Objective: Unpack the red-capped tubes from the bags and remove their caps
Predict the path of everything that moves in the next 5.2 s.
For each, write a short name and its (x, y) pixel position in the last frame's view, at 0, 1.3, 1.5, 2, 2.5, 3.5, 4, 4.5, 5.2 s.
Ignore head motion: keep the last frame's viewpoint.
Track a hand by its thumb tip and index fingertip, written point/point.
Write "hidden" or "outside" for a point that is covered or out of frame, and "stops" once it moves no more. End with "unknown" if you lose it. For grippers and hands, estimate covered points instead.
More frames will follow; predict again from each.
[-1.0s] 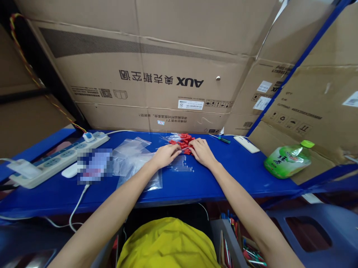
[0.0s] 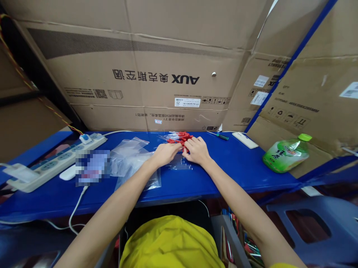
clear tube with red cap: hidden hidden hidden (178, 146) (181, 147) (181, 148) (180, 152) (177, 153) hidden
right hand: (185, 148)/(186, 148) (186, 150)/(188, 149) (185, 153)/(186, 151) (186, 148)/(185, 148) (184, 149)/(185, 149) (199, 143)/(199, 144) (194, 141)/(194, 140) (192, 144)/(194, 145) (187, 150)/(187, 149)

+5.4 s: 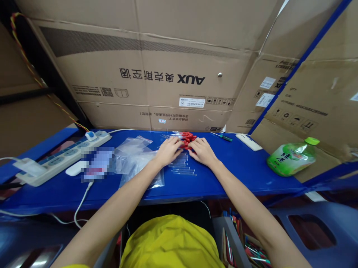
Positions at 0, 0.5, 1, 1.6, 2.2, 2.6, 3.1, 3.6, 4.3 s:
clear tube with red cap: (182, 145) (184, 147) (185, 148) (186, 148) (178, 145) (179, 152) hidden hidden hidden
small red cap: hidden hidden hidden (191, 148) (206, 138) (201, 142) hidden hidden hidden
left hand: (182, 150)/(184, 147) (185, 149)/(184, 151) (186, 150)/(185, 150) (187, 148)/(186, 150) (179, 144)/(178, 145) (181, 151)/(180, 151) (181, 151)/(180, 152) (176, 146)/(176, 148) (174, 147)/(176, 148)
right hand: (189, 149)/(188, 149) (188, 149)/(187, 147) (189, 150)/(190, 148) (192, 148)/(193, 147) (207, 139)/(205, 138) (201, 141)/(202, 143) (199, 141)/(199, 142) (187, 150)/(189, 150) (196, 146)/(194, 145)

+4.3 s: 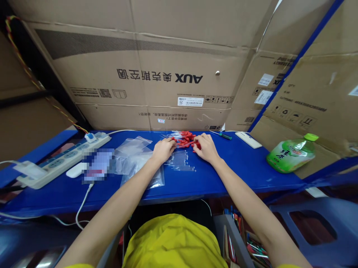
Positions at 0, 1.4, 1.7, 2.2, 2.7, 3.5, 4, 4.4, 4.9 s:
clear tube with red cap: (177, 144) (186, 147) (172, 139) (180, 153) hidden hidden hidden hidden hidden
left hand: (174, 146)/(175, 147) (186, 148)/(184, 150) (174, 141)/(172, 143) (181, 153)/(181, 154) (178, 147)/(178, 149) (179, 146)/(178, 146) (184, 147)/(183, 147) (184, 149)/(182, 152) (185, 148)/(182, 151)
right hand: (195, 145)/(193, 143) (191, 147)/(190, 146) (208, 137)/(207, 140) (197, 140)/(197, 140) (193, 144)/(194, 143) (190, 145)/(189, 143) (185, 149)/(186, 147) (187, 149)/(188, 149) (190, 149)/(192, 147)

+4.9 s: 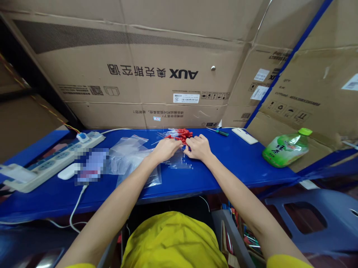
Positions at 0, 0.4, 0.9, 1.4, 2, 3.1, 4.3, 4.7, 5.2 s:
clear tube with red cap: (181, 145) (182, 144) (177, 147) (175, 150) hidden hidden hidden hidden hidden
clear tube with red cap: hidden hidden hidden hidden (170, 139) (180, 145) (183, 143) (172, 140) (175, 149)
small red cap: hidden hidden hidden hidden hidden (183, 146) (187, 143) (209, 132) (205, 133)
left hand: (181, 146)/(178, 149) (180, 144)/(177, 148) (179, 147)/(178, 148) (178, 149)/(176, 150) (170, 145)/(170, 144) (181, 146)/(180, 148) (183, 145)/(181, 147) (174, 142)/(173, 145) (177, 149)/(176, 150)
right hand: (186, 147)/(188, 145) (192, 143)/(193, 143) (193, 136)/(193, 133) (192, 138)/(194, 139) (191, 138)/(191, 138) (184, 147)/(185, 145) (188, 145)/(190, 144) (206, 136)/(205, 137) (203, 136)/(204, 133)

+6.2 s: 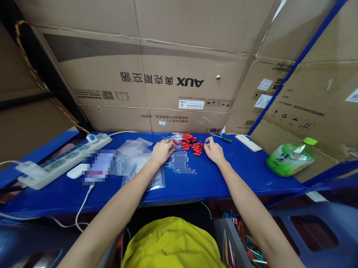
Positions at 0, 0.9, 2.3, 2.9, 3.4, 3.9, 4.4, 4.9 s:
clear tube with red cap: (173, 144) (175, 145) (184, 151) (185, 151) (187, 150) (179, 149) (179, 154) hidden
small red cap: hidden hidden (186, 150) (188, 149) (190, 150) (208, 139) (203, 143) hidden
left hand: (174, 149)/(174, 149) (175, 149)/(177, 149) (185, 153)/(181, 156) (185, 153)/(183, 155) (185, 151)/(182, 154) (181, 149)/(179, 151) (181, 153)/(179, 154) (175, 149)/(175, 151)
right hand: (206, 145)/(205, 143) (201, 145)/(199, 141) (187, 153)/(190, 152) (188, 152)/(191, 151) (192, 150)/(195, 150) (207, 140)/(208, 138) (203, 144)/(204, 145) (205, 143)/(205, 145)

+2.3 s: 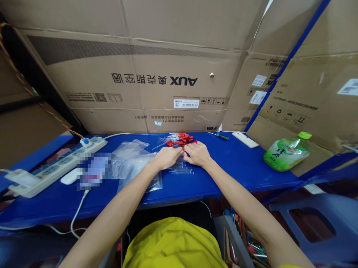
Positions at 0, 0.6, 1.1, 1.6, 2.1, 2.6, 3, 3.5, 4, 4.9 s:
clear tube with red cap: hidden hidden hidden hidden hidden (169, 144) (170, 144) (172, 145) (176, 147) (181, 148)
small red cap: (183, 150) (185, 149) (187, 149) (204, 137) (200, 142) hidden hidden hidden hidden hidden
left hand: (182, 152)/(179, 156) (182, 152)/(180, 155) (181, 151)/(179, 154) (177, 149)/(176, 151) (178, 153)/(176, 154) (172, 149)/(173, 151) (173, 150)/(173, 152) (173, 150)/(174, 152) (174, 148)/(175, 151) (181, 151)/(178, 154)
right hand: (184, 153)/(187, 151) (185, 152)/(188, 151) (189, 149)/(192, 149) (204, 138)/(205, 137) (200, 143)/(201, 143) (202, 141)/(202, 143) (203, 141)/(203, 142) (197, 142)/(197, 142) (185, 150)/(185, 149) (183, 150)/(184, 149)

